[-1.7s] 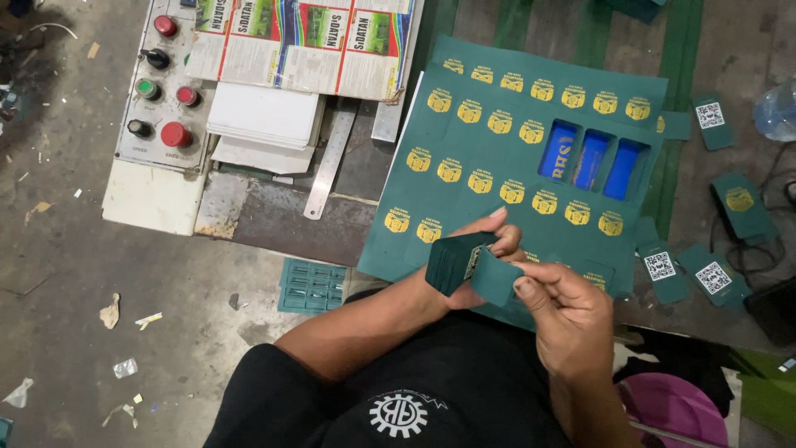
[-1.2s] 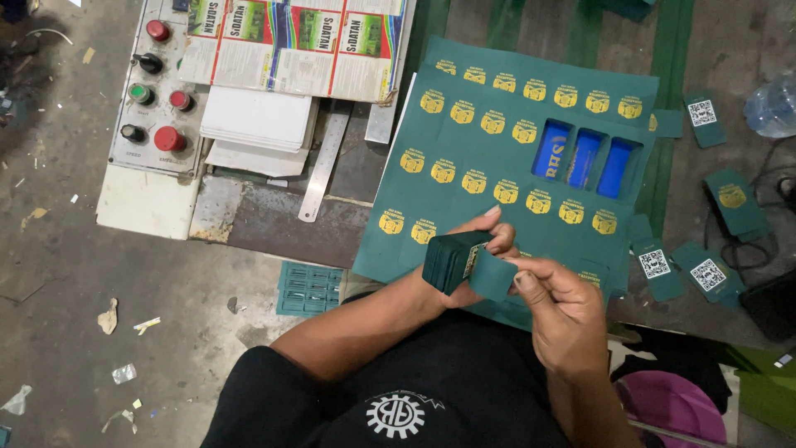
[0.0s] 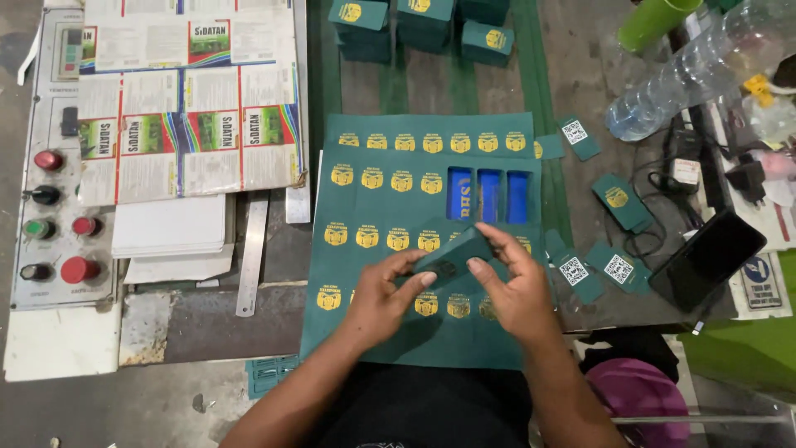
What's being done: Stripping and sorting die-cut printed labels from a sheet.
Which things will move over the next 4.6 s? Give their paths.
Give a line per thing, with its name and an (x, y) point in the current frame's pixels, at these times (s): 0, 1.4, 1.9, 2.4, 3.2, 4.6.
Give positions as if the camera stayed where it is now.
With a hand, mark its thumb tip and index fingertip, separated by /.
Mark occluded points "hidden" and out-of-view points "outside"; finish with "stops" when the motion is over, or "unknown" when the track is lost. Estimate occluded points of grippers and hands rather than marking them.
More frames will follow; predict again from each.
stack of green die-cut labels: (453, 258) (494, 20) (492, 26) (489, 34) stops
left hand: (431, 278)/(429, 259) (402, 220)/(392, 193) (401, 220)/(392, 194) (405, 225)/(396, 202) (444, 153)/(423, 148) (434, 137)/(410, 159)
right hand: (471, 263)/(476, 229) (512, 24)/(517, 25) (521, 23)/(541, 20) (480, 172)/(476, 160) (452, 198)/(461, 177) (465, 153)/(449, 152)

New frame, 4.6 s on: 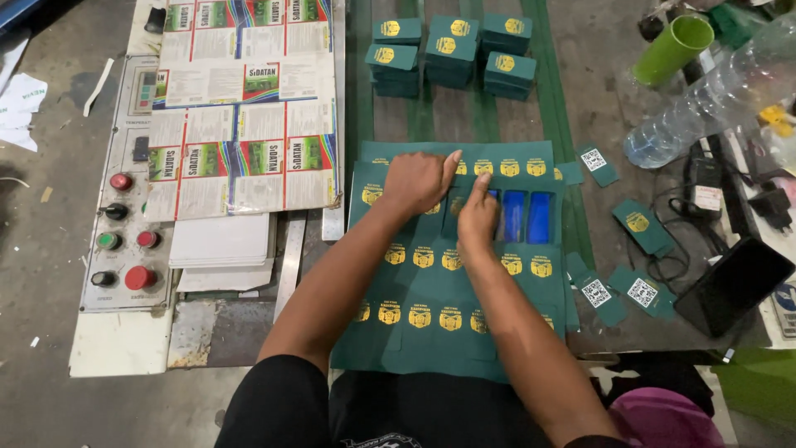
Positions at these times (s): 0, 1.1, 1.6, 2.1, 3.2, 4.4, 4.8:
stack of green die-cut labels: (455, 210) (456, 215) (459, 219) (461, 209) (465, 231) (416, 191) (450, 253)
left hand: (459, 158)/(435, 179) (452, 157)/(434, 179) (461, 163)/(444, 164) (469, 215)/(445, 203) (468, 242)/(457, 227) (427, 187)/(426, 190) (447, 257)/(442, 245)
right hand: (486, 175)/(470, 176) (493, 174)/(462, 178) (501, 177)/(469, 174) (492, 178)/(464, 174) (491, 197)/(472, 205) (456, 268)/(485, 214) (483, 265)/(487, 220)

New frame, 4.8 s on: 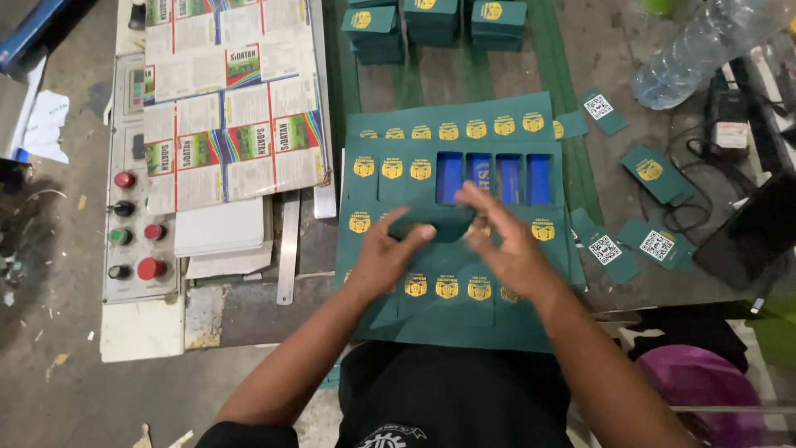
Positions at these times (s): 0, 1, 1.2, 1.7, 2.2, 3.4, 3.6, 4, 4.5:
stack of green die-cut labels: (433, 224) (447, 262) (442, 282) (435, 301) (428, 304) (421, 308) (421, 308) (441, 287) (456, 262)
left hand: (427, 230)/(426, 216) (412, 243)/(415, 231) (398, 230)/(418, 253) (420, 239)/(435, 277) (427, 244)/(435, 284) (430, 244)/(433, 293) (428, 246)/(433, 292) (399, 237)/(423, 263) (434, 264)/(422, 249)
right hand: (465, 235)/(467, 186) (462, 273)/(467, 246) (453, 306)/(455, 269) (459, 308)/(453, 282) (461, 311)/(451, 284) (469, 309)/(458, 301) (469, 308)/(459, 303) (478, 301)/(462, 271) (486, 276)/(487, 242)

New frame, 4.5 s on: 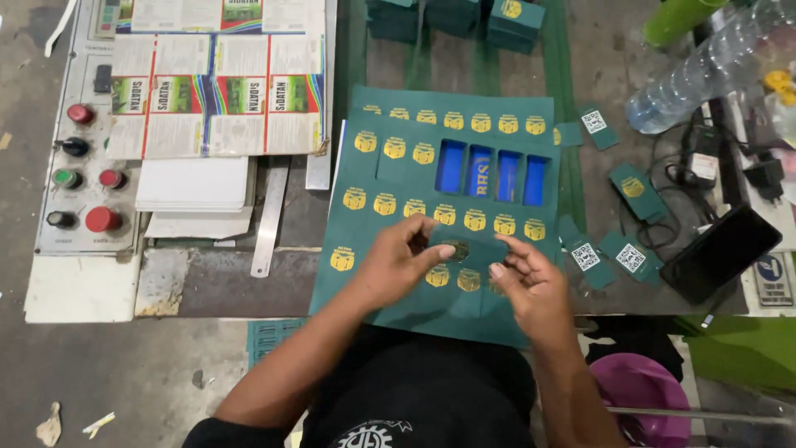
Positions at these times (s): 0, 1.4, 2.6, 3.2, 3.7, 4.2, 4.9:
stack of green die-cut labels: (470, 251) (552, 27) (540, 32) stops
left hand: (451, 251)/(438, 235) (427, 210)/(415, 199) (427, 207)/(415, 198) (533, 227)/(527, 204) (542, 226)/(539, 208) (554, 208)/(537, 196) (555, 209)/(542, 198)
right hand: (495, 268)/(498, 235) (571, 44)/(570, 38) (597, 76)/(605, 64) (548, 256)/(569, 247) (554, 264)/(578, 251) (552, 265)/(575, 252) (558, 248)/(562, 243)

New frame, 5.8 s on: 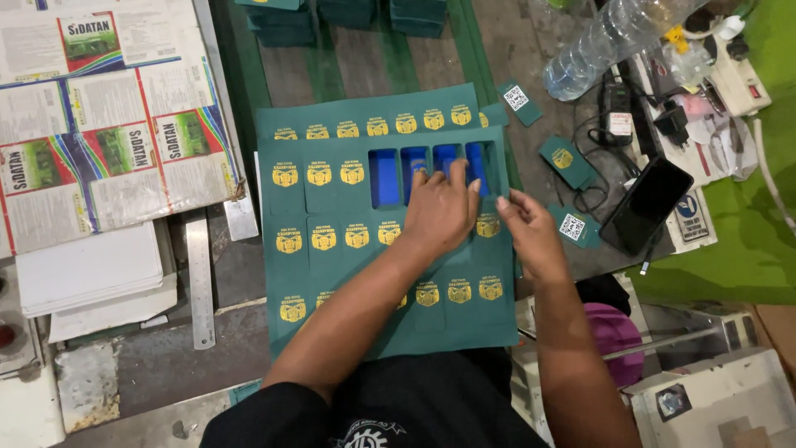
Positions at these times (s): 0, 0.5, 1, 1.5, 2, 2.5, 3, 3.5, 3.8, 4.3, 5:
stack of green die-cut labels: (489, 239) (487, 239) (491, 241) (485, 229) (431, 249) (408, 268) (406, 269) (414, 278) (397, 309) (399, 319) (387, 326)
left hand: (477, 188)/(463, 164) (476, 185)/(465, 168) (472, 189)/(457, 185) (496, 212)/(469, 214) (399, 239)/(398, 242) (386, 285)/(390, 255) (385, 286)/(370, 252) (373, 282)/(354, 246) (328, 259)/(357, 279) (348, 253)/(370, 283) (366, 262)/(375, 297)
right hand: (502, 203)/(503, 191) (503, 188)/(479, 207) (507, 189)/(483, 225) (501, 176)/(472, 190) (471, 229)/(456, 204) (403, 288)/(399, 255) (418, 281)/(413, 240) (427, 287)/(425, 256) (413, 334)/(414, 292) (416, 333)/(403, 296) (418, 324)/(405, 296)

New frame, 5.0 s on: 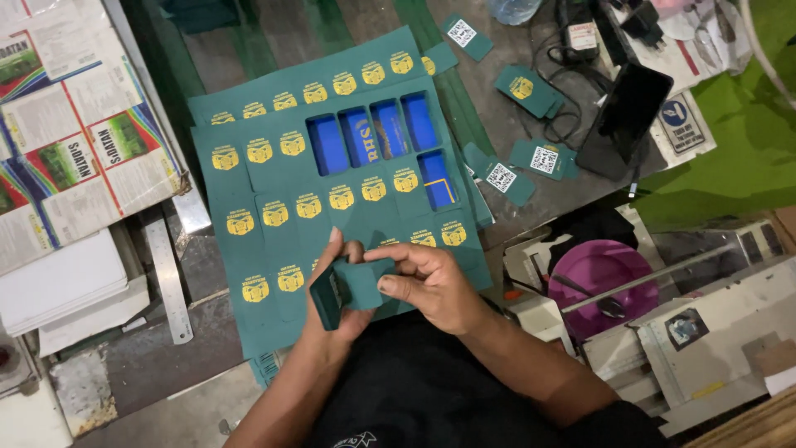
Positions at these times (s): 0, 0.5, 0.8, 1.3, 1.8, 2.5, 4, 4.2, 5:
left hand: (331, 232)/(345, 265) (333, 229)/(350, 258) (333, 227)/(351, 265) (337, 228)/(352, 269) (341, 230)/(357, 270) (338, 229)/(357, 271) (332, 225)/(357, 266) (332, 222)/(356, 260) (343, 222)/(362, 260)
right hand: (383, 283)/(368, 258) (382, 277)/(367, 257) (386, 276)/(371, 257) (391, 277)/(372, 261) (392, 279)/(377, 265) (395, 274)/(374, 264) (389, 283)/(380, 249) (374, 299)/(357, 280) (345, 336)/(348, 288)

